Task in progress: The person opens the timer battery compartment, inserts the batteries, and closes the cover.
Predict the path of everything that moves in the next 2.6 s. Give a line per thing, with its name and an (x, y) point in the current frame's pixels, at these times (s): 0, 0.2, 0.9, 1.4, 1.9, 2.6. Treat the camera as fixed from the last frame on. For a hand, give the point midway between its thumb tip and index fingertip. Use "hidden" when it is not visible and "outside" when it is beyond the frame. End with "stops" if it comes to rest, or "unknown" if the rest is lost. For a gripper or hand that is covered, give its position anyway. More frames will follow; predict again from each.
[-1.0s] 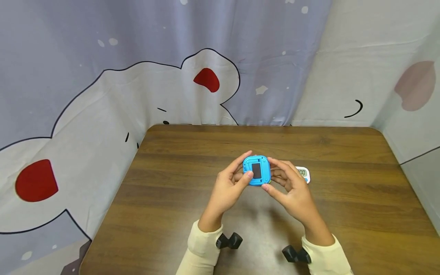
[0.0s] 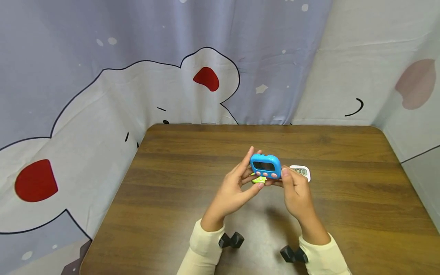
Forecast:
blue digital timer: (265, 167) (265, 167) (260, 166) (254, 169) (234, 170) (222, 173)
left hand: (256, 165) (255, 166) (251, 167) (246, 168) (228, 170) (217, 172)
right hand: (272, 171) (272, 173) (268, 170) (258, 170) (237, 170) (225, 174)

